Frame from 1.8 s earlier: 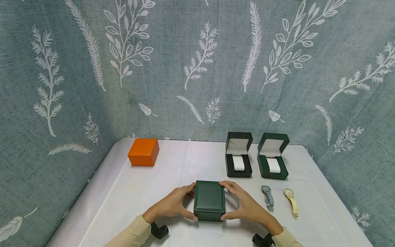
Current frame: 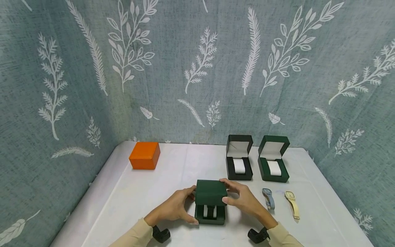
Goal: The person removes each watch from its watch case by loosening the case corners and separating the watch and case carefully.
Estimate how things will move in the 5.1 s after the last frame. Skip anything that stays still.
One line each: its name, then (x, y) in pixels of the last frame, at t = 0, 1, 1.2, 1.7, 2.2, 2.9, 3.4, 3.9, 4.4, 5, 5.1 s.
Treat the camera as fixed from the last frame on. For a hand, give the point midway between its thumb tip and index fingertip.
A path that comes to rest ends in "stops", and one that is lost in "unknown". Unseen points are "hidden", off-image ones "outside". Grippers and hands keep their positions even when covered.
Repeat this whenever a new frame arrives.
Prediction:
right hand: (217, 187) (217, 180) (217, 178) (219, 176) (218, 175) (221, 181) (218, 193) (216, 202) stops

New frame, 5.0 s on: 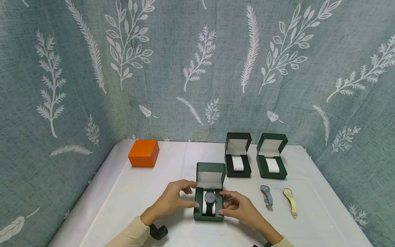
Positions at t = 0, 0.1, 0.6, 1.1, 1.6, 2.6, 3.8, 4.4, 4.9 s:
left hand: (193, 194) (195, 194) (201, 198) (202, 200) (202, 201) (203, 201) (203, 197) stops

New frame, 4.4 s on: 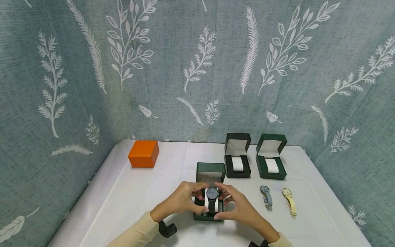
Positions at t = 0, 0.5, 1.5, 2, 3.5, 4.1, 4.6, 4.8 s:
black round-faced wristwatch: (212, 196) (213, 196) (213, 195) (213, 195) (217, 197) (218, 197) (223, 197) (229, 194)
right hand: (210, 197) (208, 197) (206, 196) (205, 197) (207, 197) (208, 197) (215, 196) (220, 195)

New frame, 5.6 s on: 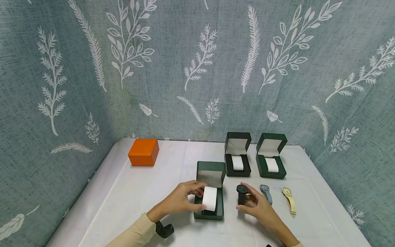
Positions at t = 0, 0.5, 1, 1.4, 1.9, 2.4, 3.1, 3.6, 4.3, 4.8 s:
right hand: (233, 193) (238, 191) (239, 190) (239, 187) (239, 188) (239, 190) (234, 189) (221, 194) (214, 197) (214, 198)

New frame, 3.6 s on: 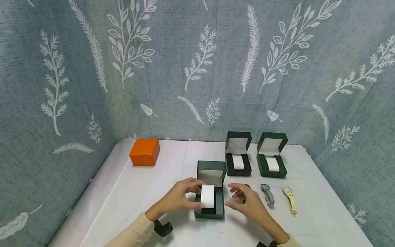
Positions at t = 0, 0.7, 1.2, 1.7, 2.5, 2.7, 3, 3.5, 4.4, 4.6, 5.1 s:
left hand: (200, 194) (201, 193) (201, 194) (202, 195) (203, 198) (204, 198) (204, 198) (198, 194) (193, 197) (193, 197) (193, 191)
right hand: (221, 193) (215, 197) (214, 197) (214, 197) (214, 197) (214, 197) (214, 197) (215, 196) (216, 200) (216, 203) (214, 195)

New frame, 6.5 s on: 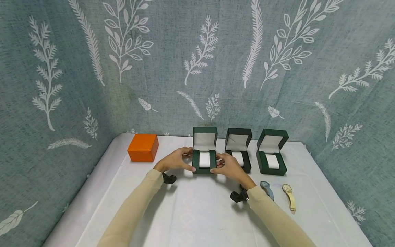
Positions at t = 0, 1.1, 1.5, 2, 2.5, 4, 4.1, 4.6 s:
left hand: (191, 159) (191, 158) (187, 159) (186, 178) (192, 193) (160, 167) (153, 163) (127, 146)
right hand: (208, 161) (208, 162) (210, 161) (213, 175) (216, 192) (199, 186) (195, 184) (175, 176)

